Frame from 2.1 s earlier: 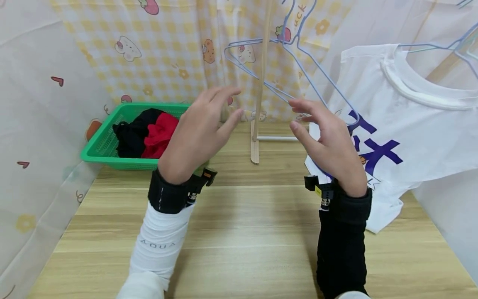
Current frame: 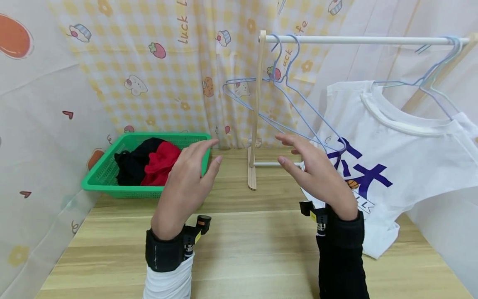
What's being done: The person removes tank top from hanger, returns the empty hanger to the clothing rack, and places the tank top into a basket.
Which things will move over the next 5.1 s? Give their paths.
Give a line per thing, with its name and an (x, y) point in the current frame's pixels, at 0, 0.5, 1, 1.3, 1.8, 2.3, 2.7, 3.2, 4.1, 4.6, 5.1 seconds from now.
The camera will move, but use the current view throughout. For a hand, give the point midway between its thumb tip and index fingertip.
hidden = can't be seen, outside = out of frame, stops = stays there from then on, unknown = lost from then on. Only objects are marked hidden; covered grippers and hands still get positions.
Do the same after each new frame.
white tank top with purple basketball print: (388, 163) (388, 163) (388, 163) (388, 163) (388, 163) (388, 163) (388, 163) (388, 163) (377, 168) (379, 168) (369, 183)
blue wire hanger: (418, 86) (418, 86) (418, 86) (418, 86) (418, 86) (418, 86) (418, 86) (418, 86) (421, 84) (430, 75) (425, 100)
right hand: (275, 146) (276, 146) (276, 146) (276, 147) (277, 145) (308, 131) (365, 102) (432, 80) (434, 79) (439, 68) (439, 99)

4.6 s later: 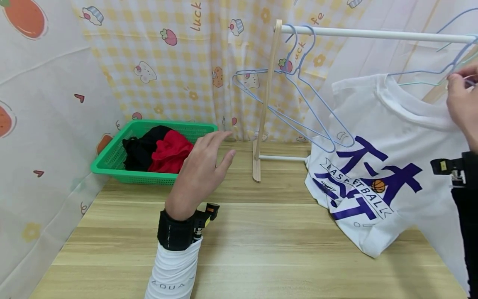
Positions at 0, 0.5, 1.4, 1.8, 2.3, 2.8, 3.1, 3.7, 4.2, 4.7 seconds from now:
white tank top with purple basketball print: (392, 164) (387, 177) (367, 207) (355, 203) (313, 197) (289, 200) (286, 202) (284, 195) (284, 188) (283, 184)
blue wire hanger: (449, 73) (444, 98) (378, 162) (348, 159) (305, 143) (285, 140) (281, 139) (291, 135) (302, 133) (311, 130)
left hand: (231, 143) (229, 143) (230, 144) (239, 146) (248, 153) (237, 147) (236, 148) (224, 144) (210, 137) (202, 130)
right hand: (458, 67) (457, 98) (384, 167) (352, 160) (311, 144) (286, 138) (282, 138) (294, 135) (308, 132) (318, 129)

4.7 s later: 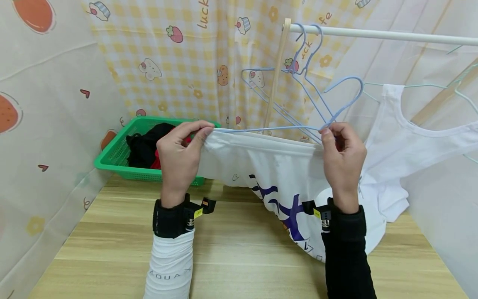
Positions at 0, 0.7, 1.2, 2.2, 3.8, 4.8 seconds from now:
white tank top with purple basketball print: (290, 184) (290, 184) (289, 185) (295, 209) stops
blue wire hanger: (320, 130) (315, 130) (306, 131) (284, 103) hidden (319, 99)
left hand: (209, 128) (205, 118) (198, 121) (259, 151) (241, 147) (241, 147)
right hand: (325, 130) (322, 131) (312, 133) (316, 110) unknown

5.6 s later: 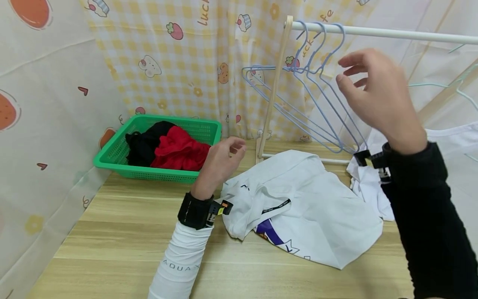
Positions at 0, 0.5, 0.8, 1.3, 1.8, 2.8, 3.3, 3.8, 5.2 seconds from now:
white tank top with purple basketball print: (300, 207) (300, 207) (300, 207) (300, 207) (297, 209) (297, 211) (292, 211) (275, 192) (164, 124)
left hand: (243, 146) (247, 148) (255, 152) (273, 167) (290, 195) (294, 207) (290, 203) (287, 167) (157, 82)
right hand: (340, 67) (325, 107) (319, 121) (291, 140) (291, 145) (298, 145) (298, 146) (302, 146) (296, 149)

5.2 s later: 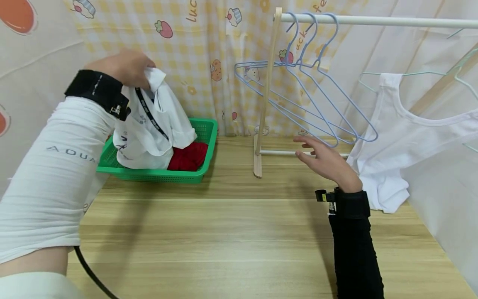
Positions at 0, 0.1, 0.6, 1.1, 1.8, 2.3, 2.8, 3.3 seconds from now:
white tank top with purple basketball print: (152, 126) (152, 129) (170, 145) (175, 145) (157, 147) stops
left hand: (147, 83) (145, 91) (154, 125) (154, 143) (177, 116) (216, 107) (231, 134) (235, 142)

